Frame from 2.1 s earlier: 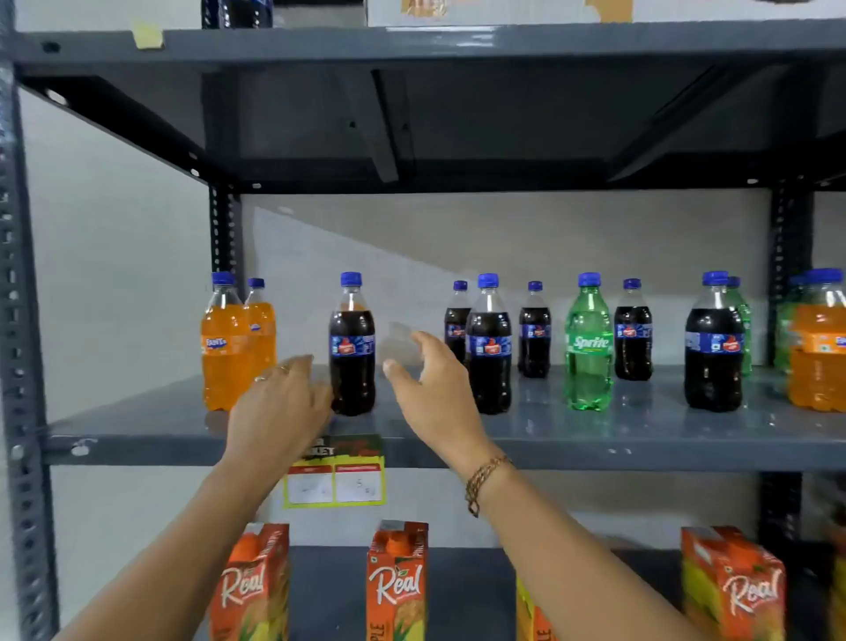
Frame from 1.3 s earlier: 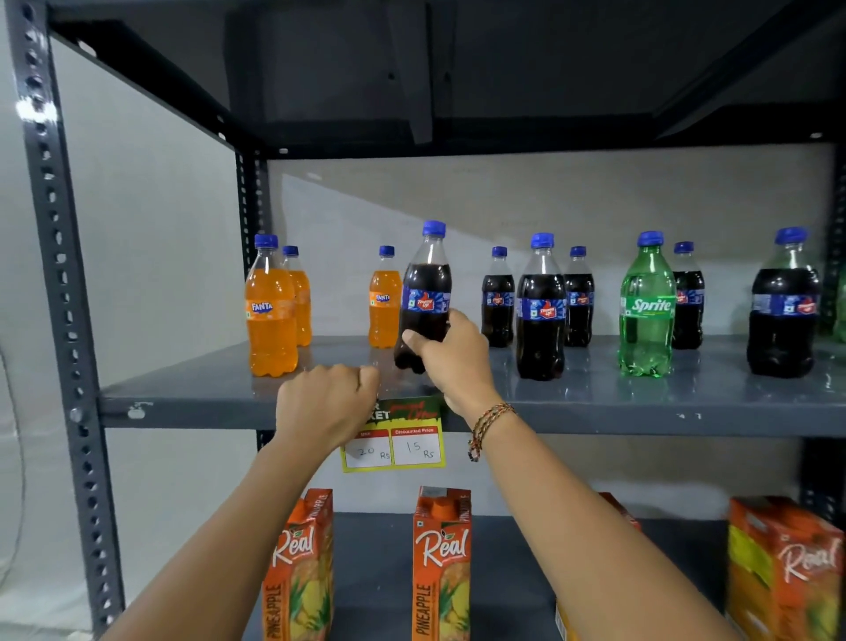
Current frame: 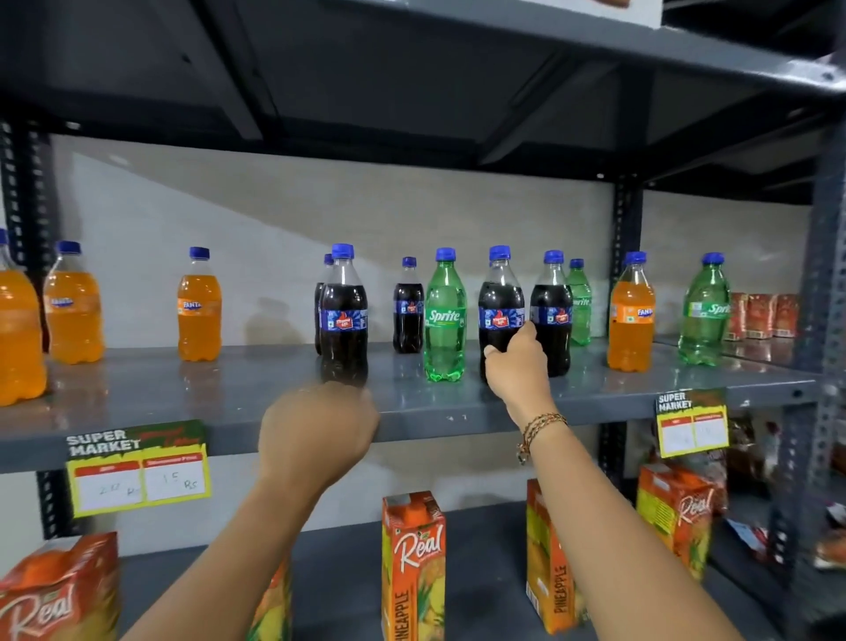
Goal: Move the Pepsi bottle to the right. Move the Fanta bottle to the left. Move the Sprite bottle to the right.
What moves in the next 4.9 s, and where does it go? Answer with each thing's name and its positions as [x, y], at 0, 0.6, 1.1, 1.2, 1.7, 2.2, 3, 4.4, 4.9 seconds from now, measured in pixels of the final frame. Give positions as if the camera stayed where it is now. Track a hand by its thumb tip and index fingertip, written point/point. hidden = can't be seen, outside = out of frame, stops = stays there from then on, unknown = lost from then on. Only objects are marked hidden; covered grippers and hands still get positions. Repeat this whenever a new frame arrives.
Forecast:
orange Fanta bottle: [632, 315] [632, 315] [629, 310] [628, 311] [566, 278] [227, 300] [189, 324] stops
green Sprite bottle: [446, 317] [446, 317] [446, 317] [446, 317] [446, 317] [446, 317] [446, 317] [464, 290] [640, 275]
left hand: [359, 393]/[339, 422] [396, 397]/[378, 422] [394, 390]/[373, 419] [392, 393]/[373, 421] [402, 397]/[375, 420] [145, 403]/[141, 429] [153, 408]/[141, 434] [386, 393]/[361, 412] [521, 377]/[496, 404]
right hand: [492, 348]/[525, 325] [580, 348]/[614, 311] [612, 346]/[666, 321] [615, 348]/[656, 331] [521, 314]/[579, 289] [162, 346]/[221, 320] [189, 333]/[238, 312] [433, 322]/[491, 267] [605, 301]/[672, 257]

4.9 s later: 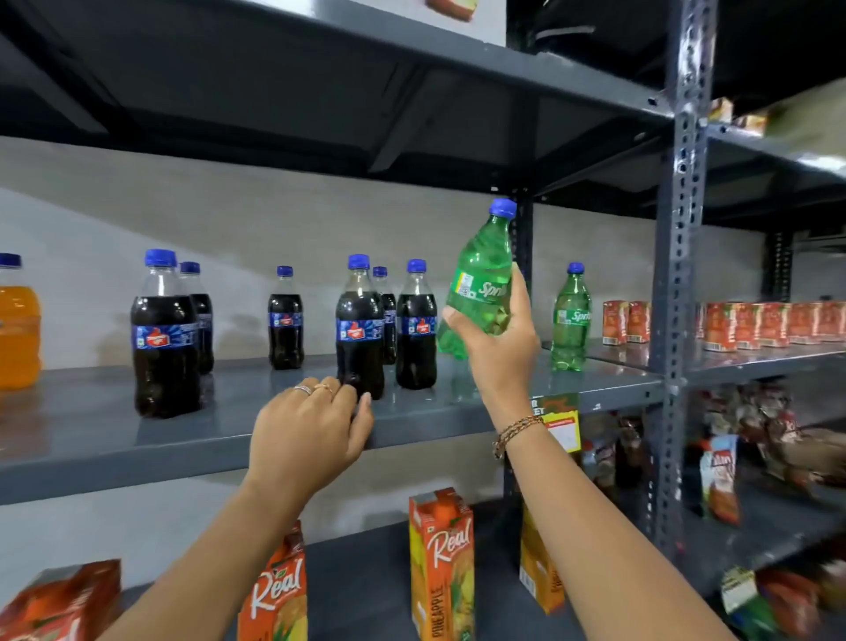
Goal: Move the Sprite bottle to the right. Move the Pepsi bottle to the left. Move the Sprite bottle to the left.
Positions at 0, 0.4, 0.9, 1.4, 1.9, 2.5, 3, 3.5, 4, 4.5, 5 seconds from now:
dark cola bottle with blue cap: [360, 330] [360, 330] [360, 330] [341, 331] [297, 332] stops
green Sprite bottle: [478, 284] [512, 322] [513, 320] [513, 320] [513, 320] [513, 320] [513, 320] [512, 322] [518, 321] [529, 320] [511, 320]
left hand: [358, 393]/[333, 424] [357, 388]/[337, 416] [345, 389]/[329, 418] [307, 420]/[279, 427] [303, 418]/[282, 432] [304, 420]/[285, 434] [390, 374]/[379, 387] [438, 358]/[407, 349] [430, 361]/[407, 350] [500, 317]/[470, 281] [526, 352]/[505, 347]
right hand: [445, 311]/[511, 265] [492, 342]/[519, 327] [488, 318]/[520, 286] [316, 359]/[353, 330] [272, 362]/[299, 348] [277, 361]/[302, 346] [477, 300]/[490, 293] [502, 361]/[511, 350] [500, 363]/[508, 349] [554, 339]/[593, 317] [560, 353]/[575, 338]

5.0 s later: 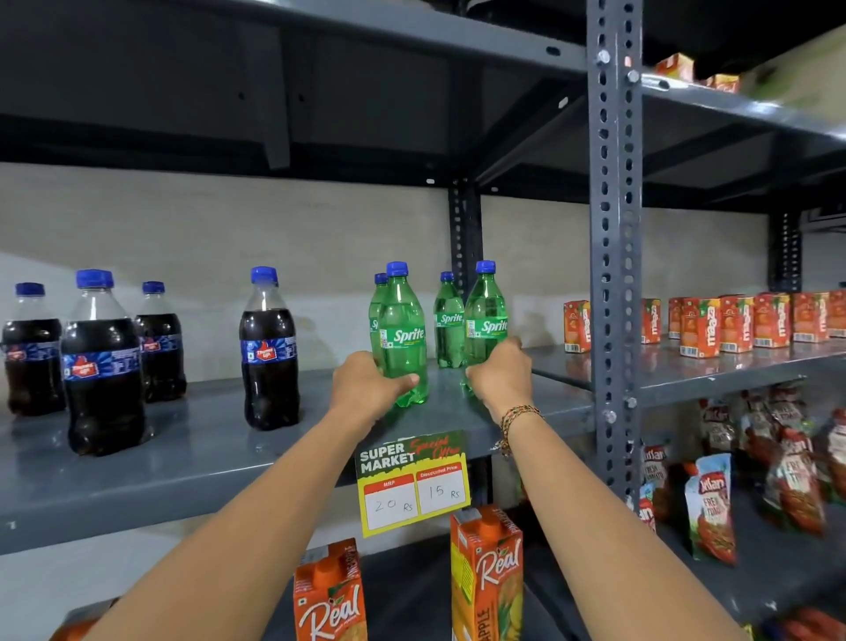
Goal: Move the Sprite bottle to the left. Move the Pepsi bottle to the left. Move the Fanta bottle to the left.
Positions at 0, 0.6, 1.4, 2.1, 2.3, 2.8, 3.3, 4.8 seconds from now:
dark cola bottle with blue cap: [102, 366] [102, 366] [102, 366] [116, 363] [111, 363] [100, 365] [69, 368] [69, 368]
green Sprite bottle: [485, 329] [486, 328] [461, 331] [461, 331] [461, 331] [461, 331] hidden hidden
left hand: [420, 375]/[400, 369] [417, 378]/[401, 369] outside outside outside outside outside outside
right hand: [476, 372]/[498, 351] [472, 370]/[497, 355] [51, 403]/[150, 343] [55, 423]/[138, 393] [51, 423]/[135, 394] [34, 425]/[123, 396] outside outside

